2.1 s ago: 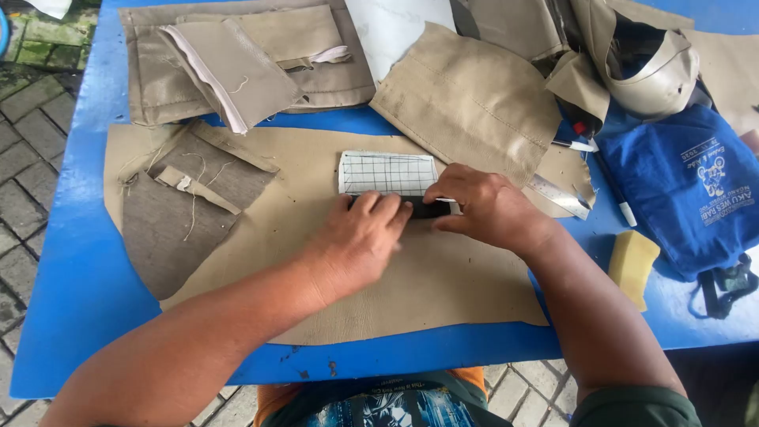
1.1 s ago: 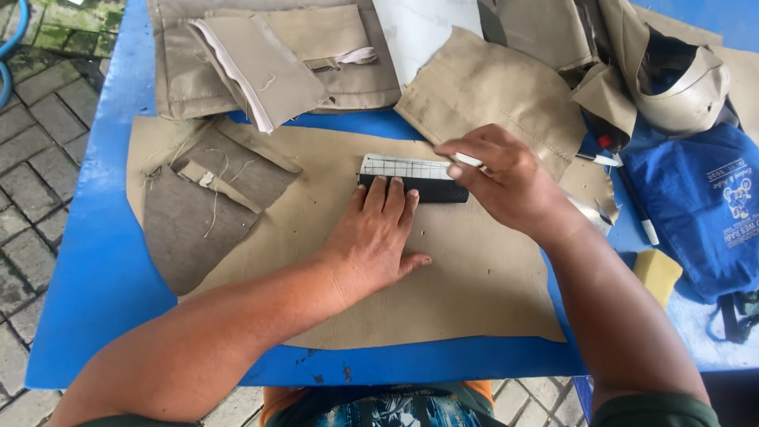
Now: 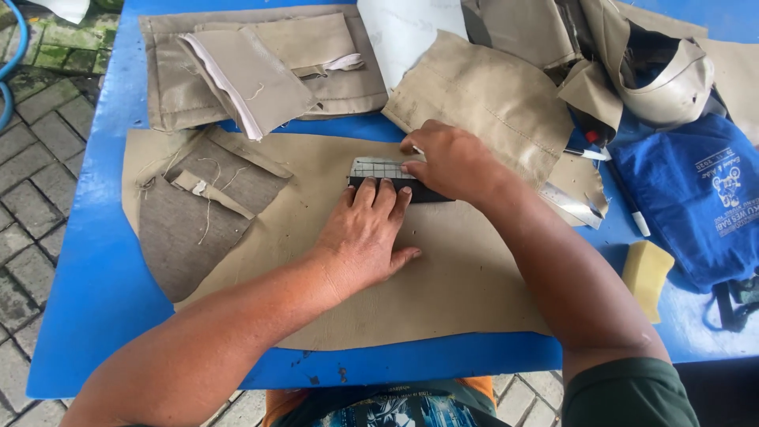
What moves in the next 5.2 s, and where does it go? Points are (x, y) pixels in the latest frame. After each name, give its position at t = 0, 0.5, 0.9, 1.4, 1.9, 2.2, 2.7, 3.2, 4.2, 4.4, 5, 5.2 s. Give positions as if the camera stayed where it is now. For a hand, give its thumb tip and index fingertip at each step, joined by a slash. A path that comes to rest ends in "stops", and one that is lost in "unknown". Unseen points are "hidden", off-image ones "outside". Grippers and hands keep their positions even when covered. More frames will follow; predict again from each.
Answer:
black sheet with white grid backing: (395, 176) (392, 186) (402, 192) (406, 183) (405, 217) (407, 254) (425, 208) (412, 195) (415, 195) (407, 194) (380, 165) (379, 166)
small white glue tube: (414, 152) (437, 172) (456, 189) (455, 183) (468, 164) (476, 152) (488, 133) (443, 194) (456, 154) (457, 155) (417, 230) (400, 242)
left hand: (413, 255)/(402, 194) (406, 253)/(394, 199) (387, 230)/(368, 200) (373, 190)/(375, 155) (371, 186)/(379, 164) (376, 189)/(380, 165) (411, 258)/(415, 202) (405, 251)/(400, 205) (384, 203)/(379, 166) (368, 183)/(373, 136) (343, 243)/(364, 205) (351, 247)/(367, 212)
right hand: (407, 165)/(409, 151) (422, 193)/(419, 195) (450, 192)/(444, 193) (442, 187)/(439, 181) (428, 221)/(423, 211) (427, 219)/(421, 197) (464, 130)/(475, 114) (423, 207)/(424, 195) (454, 178)/(460, 169) (450, 172)/(448, 159) (410, 250)/(399, 230) (391, 253)/(377, 235)

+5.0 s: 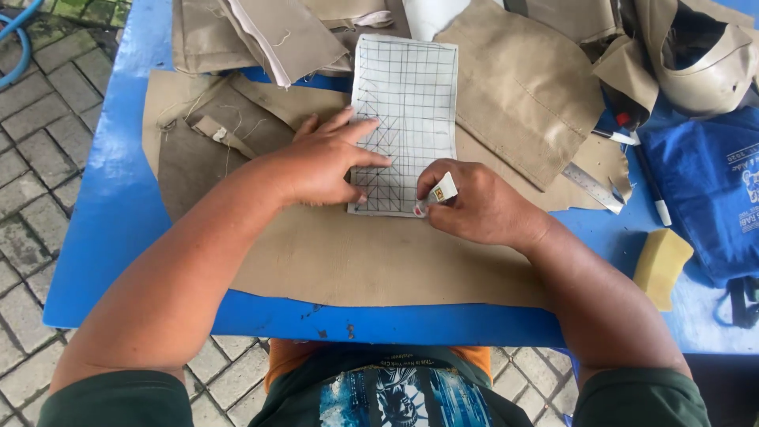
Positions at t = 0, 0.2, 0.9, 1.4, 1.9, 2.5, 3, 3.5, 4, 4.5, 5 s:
black sheet with white grid backing: (404, 126) (403, 126) (404, 127) (405, 128) (406, 128) (405, 119) (405, 119) (403, 113) (405, 109) (406, 116) (408, 116)
small white glue tube: (438, 193) (421, 201) (422, 200) (470, 192) (455, 196) (458, 166) (461, 166) (422, 153) (390, 158) (488, 154) (479, 179)
left hand: (360, 202)/(384, 167) (368, 207)/(387, 174) (357, 213)/(384, 172) (355, 212)/(385, 170) (378, 246)/(379, 198) (372, 174)/(367, 158) (408, 215)/(405, 189) (429, 264)/(412, 188) (429, 268)/(402, 198) (430, 258)/(422, 181) (421, 224)/(406, 186)
right hand: (429, 213)/(419, 192) (411, 212)/(398, 193) (414, 212)/(405, 194) (470, 212)/(455, 201) (439, 227)/(441, 198) (450, 180)/(450, 168) (451, 178)/(451, 169) (407, 164)/(410, 143) (380, 162)/(378, 150) (477, 159)/(473, 154) (456, 195)/(455, 170)

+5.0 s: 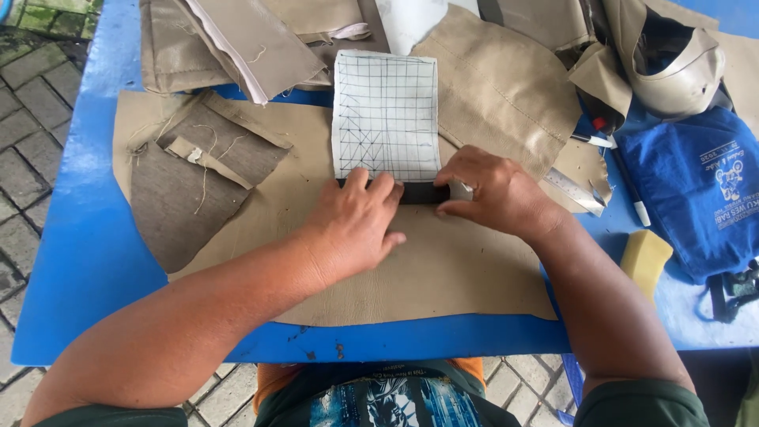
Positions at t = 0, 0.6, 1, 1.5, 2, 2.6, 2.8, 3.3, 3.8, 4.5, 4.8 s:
black sheet with white grid backing: (387, 127) (393, 138) (393, 140) (393, 136) (383, 114) (393, 136) (390, 135) (395, 138) (394, 139) (369, 130) (373, 117)
small white glue tube: (461, 189) (458, 182) (467, 174) (499, 153) (369, 152) (471, 153) (501, 143) (458, 171) (452, 166) (391, 133) (373, 138)
left hand: (405, 235)/(388, 198) (358, 191)/(355, 174) (393, 219)/(405, 191) (423, 277)/(405, 193) (419, 275)/(397, 195) (416, 257)/(406, 187) (418, 239)/(402, 189) (362, 187)/(358, 179) (386, 195)/(383, 187) (417, 264)/(404, 185) (419, 266)/(404, 186)
right hand: (439, 205)/(436, 180) (439, 186)/(455, 191) (435, 187)/(463, 188) (483, 154)/(478, 151) (343, 178)/(349, 158) (454, 179)/(455, 166) (473, 166)/(472, 156) (441, 181)/(438, 175) (444, 178)/(442, 168) (372, 143)/(375, 125) (354, 147)/(354, 136)

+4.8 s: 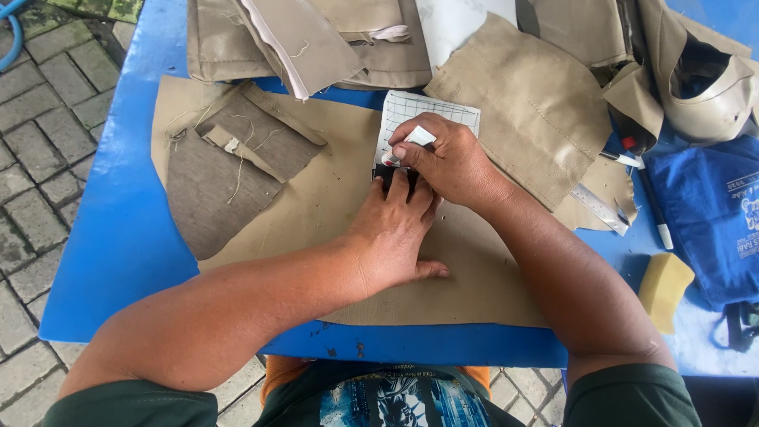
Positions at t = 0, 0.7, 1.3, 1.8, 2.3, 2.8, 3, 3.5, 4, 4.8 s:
black sheet with white grid backing: (409, 121) (431, 145) (430, 160) (429, 158) (402, 163) (425, 159) (430, 159) (431, 152) (429, 159) (408, 157)
small white glue tube: (412, 142) (515, 162) (488, 178) (527, 138) (423, 129) (475, 150) (513, 158) (482, 183) (480, 170) (410, 123)
left hand: (443, 272)/(433, 191) (432, 227)/(435, 186) (405, 177)/(405, 166) (447, 264)/(435, 199) (441, 264)/(430, 190) (443, 248)/(435, 183) (438, 246)/(436, 184) (401, 181)/(395, 171) (417, 184)/(408, 187) (439, 245)/(427, 176)
right hand: (392, 150)/(393, 139) (494, 177)/(491, 165) (471, 187)/(467, 172) (504, 156)/(504, 133) (408, 137)/(409, 121) (459, 161)/(456, 145) (499, 169)/(499, 157) (463, 184)/(459, 175) (462, 173)/(459, 163) (395, 120)/(395, 116)

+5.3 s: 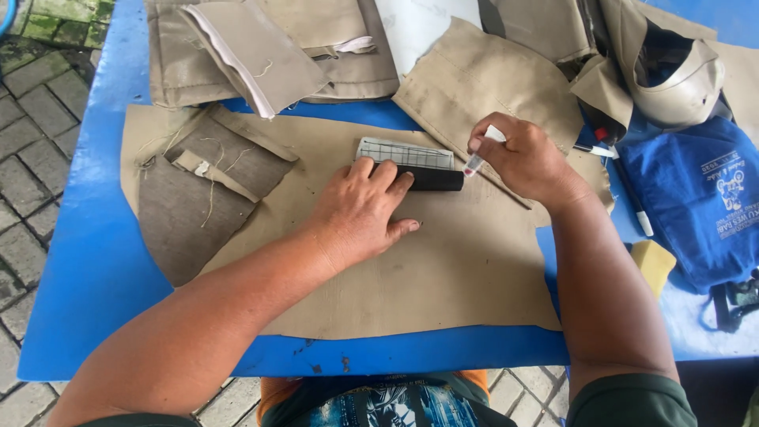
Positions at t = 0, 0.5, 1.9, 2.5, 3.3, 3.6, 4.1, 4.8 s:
black sheet with white grid backing: (408, 165) (410, 175) (405, 180) (410, 203) (438, 157) (413, 148) (412, 163) (408, 161)
small white glue tube: (485, 147) (436, 155) (460, 167) (479, 164) (515, 125) (486, 142) (459, 230) (414, 219)
left hand: (411, 229)/(405, 180) (407, 225)/(402, 182) (369, 165)/(366, 164) (381, 160)/(361, 185) (409, 225)/(385, 219) (398, 212)/(390, 178) (407, 267)/(389, 236) (365, 255)/(397, 221)
right hand: (477, 147)/(473, 140) (427, 161)/(424, 159) (448, 175)/(446, 171) (450, 174)/(460, 180) (485, 111)/(493, 121) (459, 144)/(466, 134) (441, 256)/(439, 250) (393, 242)/(390, 221)

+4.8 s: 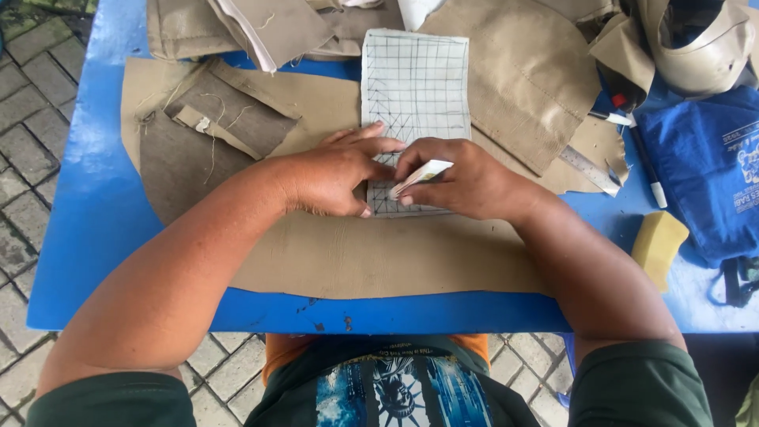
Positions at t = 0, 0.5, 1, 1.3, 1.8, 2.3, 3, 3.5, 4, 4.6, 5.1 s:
small white glue tube: (421, 177) (402, 196) (480, 193) (507, 180) (490, 188) (531, 158) (422, 193) (480, 186) (496, 185) (485, 168) (482, 166)
left hand: (370, 216)/(404, 183) (371, 223)/(396, 181) (377, 216)/(401, 172) (377, 217)/(399, 171) (375, 217)/(399, 174) (375, 219)/(398, 174) (370, 222)/(401, 171) (369, 220)/(404, 172) (384, 237)/(382, 190) (378, 170)/(389, 148) (378, 169)/(388, 146)
right hand: (399, 201)/(396, 179) (382, 223)/(380, 204) (459, 216)/(456, 199) (477, 202)/(475, 184) (462, 207)/(462, 196) (499, 177)/(502, 158) (411, 203)/(401, 186) (470, 201)/(461, 191) (474, 201)/(474, 184) (472, 175)/(483, 176) (465, 175)/(483, 172)

